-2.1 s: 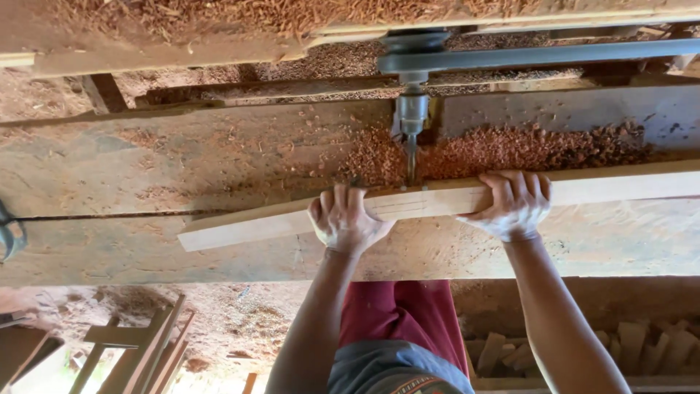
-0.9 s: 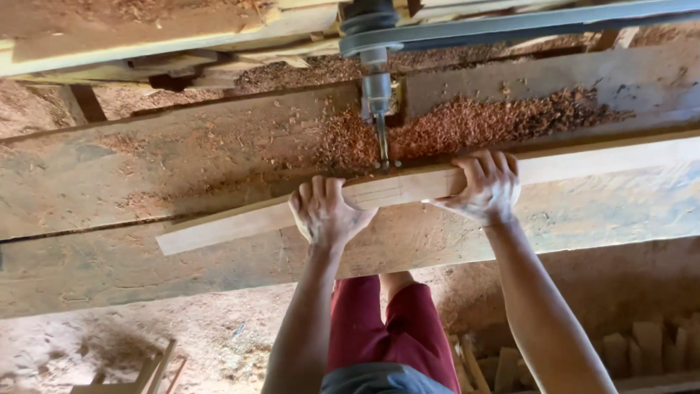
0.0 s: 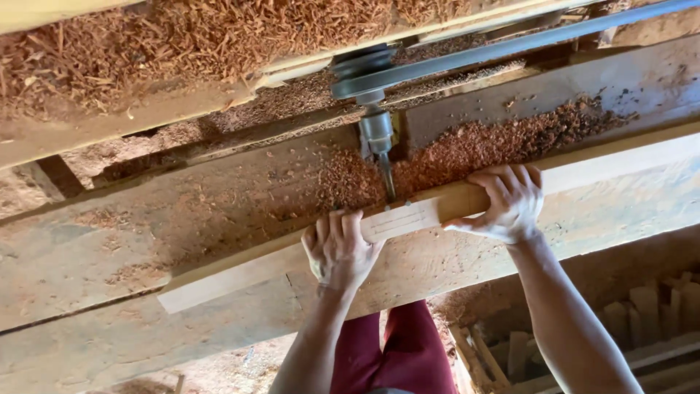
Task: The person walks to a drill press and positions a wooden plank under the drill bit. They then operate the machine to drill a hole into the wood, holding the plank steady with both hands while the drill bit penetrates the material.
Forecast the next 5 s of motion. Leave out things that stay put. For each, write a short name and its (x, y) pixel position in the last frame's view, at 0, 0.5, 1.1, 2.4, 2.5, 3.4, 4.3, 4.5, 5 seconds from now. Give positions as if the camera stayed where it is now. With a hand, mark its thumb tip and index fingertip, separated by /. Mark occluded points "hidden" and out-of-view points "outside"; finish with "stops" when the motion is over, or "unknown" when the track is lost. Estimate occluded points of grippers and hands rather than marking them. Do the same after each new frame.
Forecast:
long pale wooden plank: (416, 214) (414, 215) (411, 210) (408, 214) (405, 215) (414, 253) (408, 260) (407, 259) (417, 269)
left hand: (364, 229)/(359, 217) (357, 231)/(353, 219) (361, 227)/(346, 221) (359, 231)/(341, 222) (357, 234)/(340, 226) (329, 282)/(315, 272) (368, 296)/(349, 260) (359, 287)/(352, 254) (356, 294)/(342, 279)
right hand: (445, 216)/(473, 182) (438, 219)/(464, 183) (433, 217)/(458, 183) (428, 225)/(456, 185) (430, 227)/(458, 186) (470, 257)/(487, 213) (480, 258)/(504, 221) (481, 258)/(504, 219) (472, 267)/(495, 228)

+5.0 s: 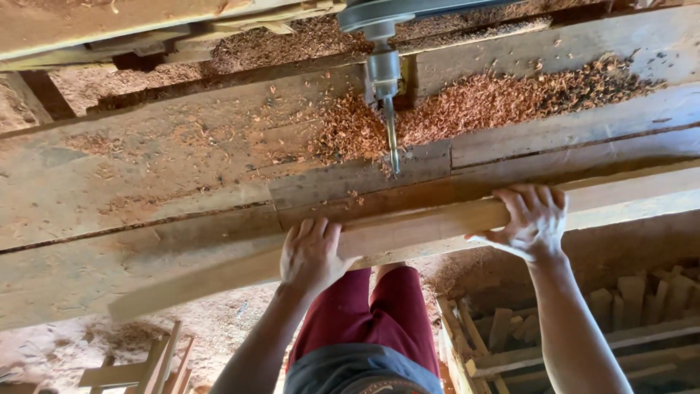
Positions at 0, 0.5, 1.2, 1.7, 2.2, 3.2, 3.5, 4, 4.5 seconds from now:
long pale wooden plank: (413, 228) (397, 225) (397, 192) (397, 193) (402, 197) (401, 189) (400, 187) stops
left hand: (349, 248)/(337, 231) (316, 254)/(298, 229) (314, 209)/(321, 191) (311, 202)/(320, 193) (323, 212)/(325, 206) (337, 203)/(343, 180) (341, 196)/(349, 184) (343, 190)/(348, 181) (345, 190)/(350, 180)
right hand: (469, 231)/(497, 193) (449, 235)/(479, 194) (476, 200)/(494, 158) (478, 196)/(498, 159) (475, 203)/(501, 165) (456, 180)/(469, 158) (457, 168)/(463, 155) (459, 166)/(466, 156) (456, 159)/(466, 153)

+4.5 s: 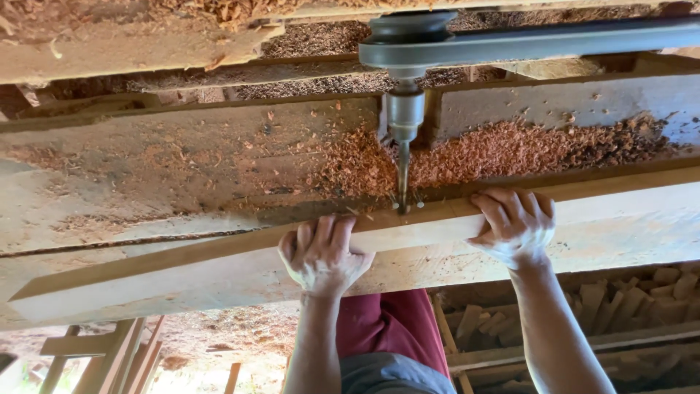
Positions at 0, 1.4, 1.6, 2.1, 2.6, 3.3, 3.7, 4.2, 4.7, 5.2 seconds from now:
long pale wooden plank: (407, 230) (408, 253) (407, 245) (407, 228) (409, 224) (408, 225) (409, 222) (411, 221) (413, 209) (412, 210)
left hand: (345, 232)/(351, 224) (348, 266)/(355, 259) (346, 252)/(352, 244) (351, 238)/(349, 229) (358, 230)/(348, 224) (361, 232)/(350, 223) (357, 228)/(347, 220) (357, 227)/(349, 217) (363, 208)/(345, 204) (370, 220)/(347, 215)
right hand: (466, 207)/(477, 202) (459, 256)/(474, 232) (457, 235)/(474, 216) (448, 232)/(473, 200) (451, 219)/(476, 196) (447, 234)/(479, 201) (444, 233)/(478, 200) (448, 232)/(481, 197) (451, 222)/(484, 186) (445, 213)/(487, 186)

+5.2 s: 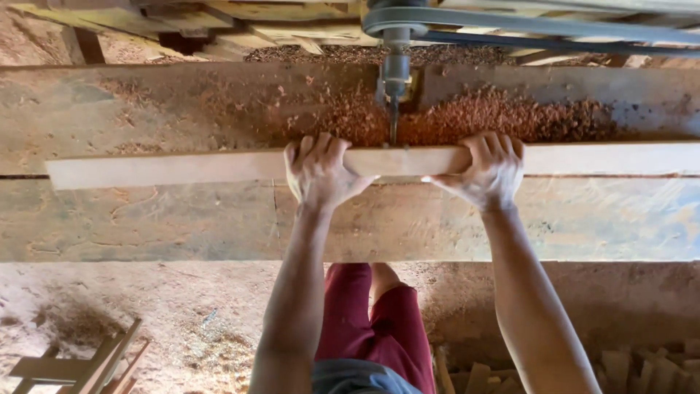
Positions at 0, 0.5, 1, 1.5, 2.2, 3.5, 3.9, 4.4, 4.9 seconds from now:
long pale wooden plank: (400, 162) (399, 198) (395, 193) (390, 185) (385, 181) (386, 182) (386, 179) (388, 177) (389, 171)
left hand: (364, 164)/(345, 152) (355, 202)/(343, 188) (352, 187)/(353, 178) (352, 176)/(346, 172) (356, 171)/(347, 163) (351, 170)/(344, 162) (353, 168)/(345, 159) (349, 168)/(344, 158) (349, 155)/(344, 149)
right hand: (430, 174)/(465, 150) (424, 212)/(453, 184) (449, 205)/(473, 175) (450, 194)/(472, 171) (449, 182)/(473, 169) (451, 189)/(476, 173) (448, 187)/(474, 169) (446, 186)/(475, 167) (448, 178)/(476, 160)

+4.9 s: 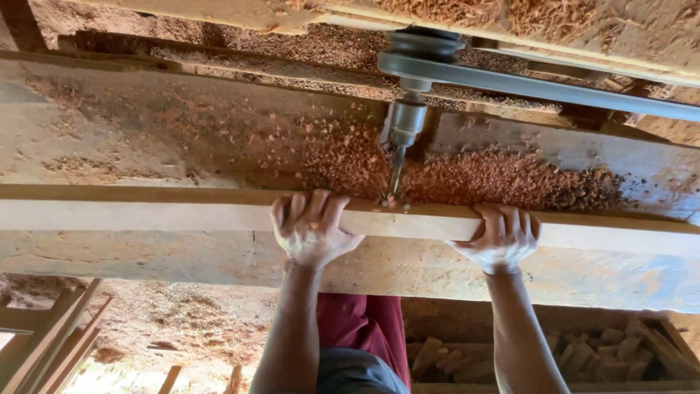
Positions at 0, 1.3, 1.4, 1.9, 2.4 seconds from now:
left hand: (348, 209)/(343, 204) (351, 218)/(347, 205) (355, 223)/(344, 211) (349, 229)/(352, 219) (347, 225)/(356, 217)

